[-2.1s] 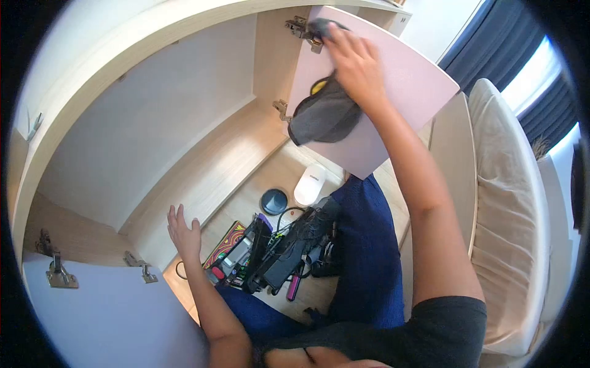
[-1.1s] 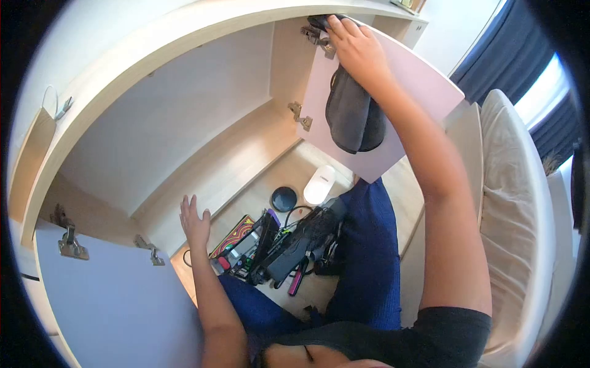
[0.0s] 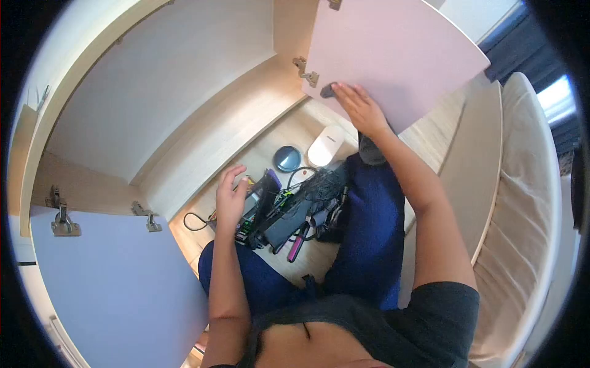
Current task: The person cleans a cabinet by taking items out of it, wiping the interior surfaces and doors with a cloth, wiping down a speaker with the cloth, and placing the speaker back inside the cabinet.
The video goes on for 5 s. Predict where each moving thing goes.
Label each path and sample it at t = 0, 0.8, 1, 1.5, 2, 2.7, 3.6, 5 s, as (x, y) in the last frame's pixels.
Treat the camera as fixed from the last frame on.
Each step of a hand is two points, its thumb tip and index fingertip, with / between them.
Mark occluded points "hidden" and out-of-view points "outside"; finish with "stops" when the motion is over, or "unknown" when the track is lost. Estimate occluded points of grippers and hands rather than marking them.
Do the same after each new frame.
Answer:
grey and yellow cleaning cloth: (369, 143) (318, 136) (312, 133) (295, 126) (288, 94) (294, 55) (252, 116) (219, 191)
left hand: (244, 179)/(245, 170) (241, 179)/(224, 158) (239, 180)/(223, 158) (237, 182)/(222, 157) (235, 183)/(222, 158) (234, 182)/(222, 158) (234, 179)/(223, 158) (180, 288)/(171, 280)
right hand: (351, 107)/(337, 89) (311, 100)/(304, 88) (300, 94)/(295, 81) (293, 78)/(293, 71) (274, 45)/(274, 44) outside (220, 147)/(210, 147) (186, 216)/(179, 216)

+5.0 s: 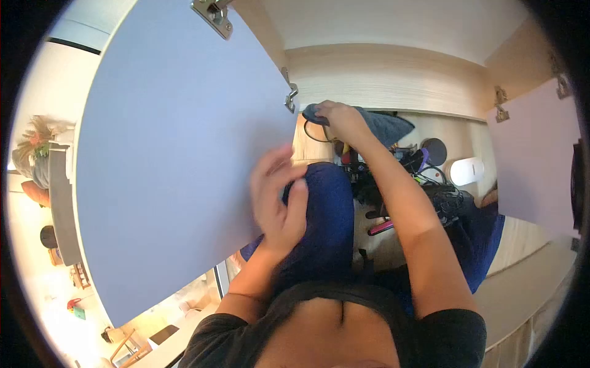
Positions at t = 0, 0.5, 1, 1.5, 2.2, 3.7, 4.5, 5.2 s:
grey and yellow cleaning cloth: (378, 126) (283, 101) (195, 124) (234, 195) (250, 130) (328, 130) (300, 163) (484, 133)
left hand: (297, 183)/(301, 167) (108, 315)/(66, 246) (114, 298)/(73, 220) (127, 300)/(75, 236) (137, 308)/(77, 238) (105, 324)/(84, 254) (100, 321)/(78, 264) (390, 121)/(390, 105)
right hand: (327, 119)/(318, 113) (297, 103)/(276, 71) (88, 139)/(56, 112) (142, 64)/(176, 7) outside (274, 85)/(268, 62) (292, 125)/(293, 115) (506, 111)/(503, 101)

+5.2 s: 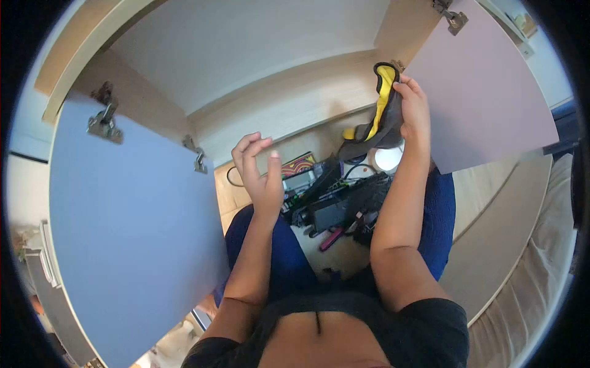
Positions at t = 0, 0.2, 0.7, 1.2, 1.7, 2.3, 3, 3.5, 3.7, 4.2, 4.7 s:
grey and yellow cleaning cloth: (381, 115) (373, 117) (374, 107) (274, 121) (292, 112) (290, 121) (326, 111) (335, 100) (315, 112) (313, 116) (302, 119)
left hand: (275, 155)/(268, 141) (265, 145)/(256, 133) (220, 152)/(206, 148) (201, 167)/(191, 158) (210, 163)/(203, 153) (223, 154)/(217, 147) (243, 147)/(235, 138) (250, 146)/(240, 135) (249, 148)/(239, 136) (242, 148)/(230, 138) (244, 149)/(231, 139)
right hand: (394, 84)/(390, 75) (366, 76)/(374, 64) (323, 81)/(319, 71) (211, 136)/(195, 132) (236, 113)/(225, 110) (296, 74)/(292, 67) (320, 64)/(315, 56) (290, 72)/(278, 63) (295, 71)/(284, 62) (299, 69)/(295, 61) (296, 71)/(289, 62)

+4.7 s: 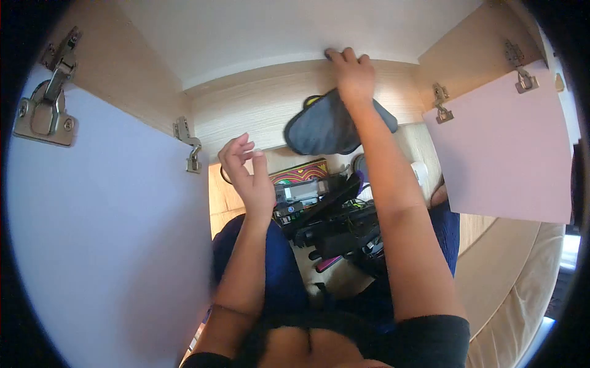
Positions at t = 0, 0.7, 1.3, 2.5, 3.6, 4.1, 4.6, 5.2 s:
grey and yellow cleaning cloth: (329, 124) (343, 111) (327, 107) (341, 120) (341, 120) (355, 115) (335, 121) (337, 125)
left hand: (257, 152)/(243, 137) (273, 151)/(263, 135) (277, 150)/(268, 135) (276, 149)/(268, 135) (281, 148)/(271, 132) (289, 152)/(281, 134) (277, 151)/(268, 135) (276, 147)/(266, 133)
right hand: (337, 66)/(331, 53) (306, 65)/(295, 45) (286, 52)/(268, 26) (354, 69)/(360, 53) (339, 66)/(328, 52) (309, 69)/(301, 56) (313, 71)/(307, 57) (341, 71)/(335, 54)

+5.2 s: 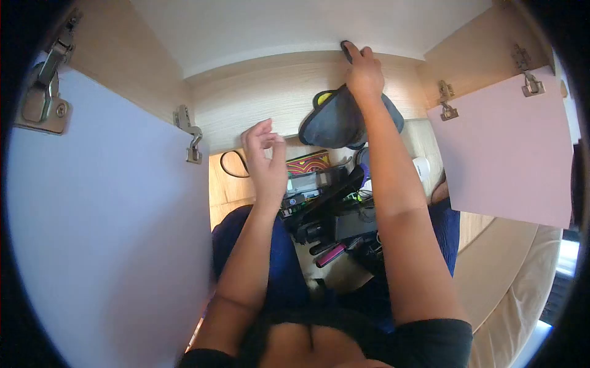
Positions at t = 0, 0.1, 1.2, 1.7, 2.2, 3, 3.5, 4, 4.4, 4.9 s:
grey and yellow cleaning cloth: (341, 118) (351, 113) (387, 144) (450, 199) (447, 193) (414, 182) (414, 182) (414, 182) (414, 182) (423, 169)
long black speaker: (358, 223) (358, 223) (358, 223) (358, 223) (358, 223) (358, 223) (358, 223) (358, 223) (358, 223) (377, 224)
left hand: (280, 138)/(270, 123) (289, 139)/(280, 123) (270, 147)/(265, 134) (306, 169)/(304, 159) (337, 250)/(343, 210) outside unknown
right hand: (348, 64)/(342, 46) (308, 61)/(303, 45) (443, 128)/(439, 103) (513, 180)/(523, 169) (513, 189)/(508, 186) (490, 331)/(489, 323) unknown

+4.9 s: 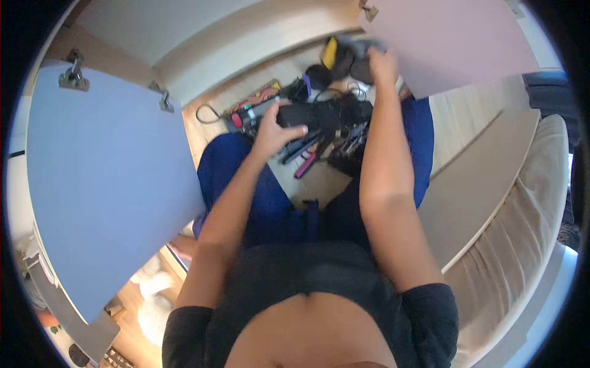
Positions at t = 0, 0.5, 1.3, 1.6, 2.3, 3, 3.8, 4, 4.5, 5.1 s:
grey and yellow cleaning cloth: (355, 59) (389, 57) (299, 58) (266, 79) (230, 83) (299, 76) (356, 70) (334, 73) (305, 73) (394, 41)
long black speaker: (324, 114) (300, 108) (269, 85) (307, 76) (308, 78) (274, 94) (282, 80) (287, 71) (349, 48) (334, 35)
left hand: (306, 131)/(291, 106) (248, 120)/(231, 84) (253, 111)/(224, 76) (250, 116)/(222, 81) (249, 114)/(225, 74) (250, 127)/(223, 84) (219, 97)/(204, 83) (226, 80)/(226, 74) (237, 70)/(261, 66) (255, 75)/(274, 78)
right hand: (368, 49)/(382, 48) (415, 42)/(420, 44) (327, 27)/(338, 22) (255, 83)/(263, 69) (206, 97)/(222, 75) (277, 63)/(294, 56) (371, 59)/(379, 65) (287, 78)/(304, 66) (279, 85)/(294, 73) (402, 29)/(402, 28)

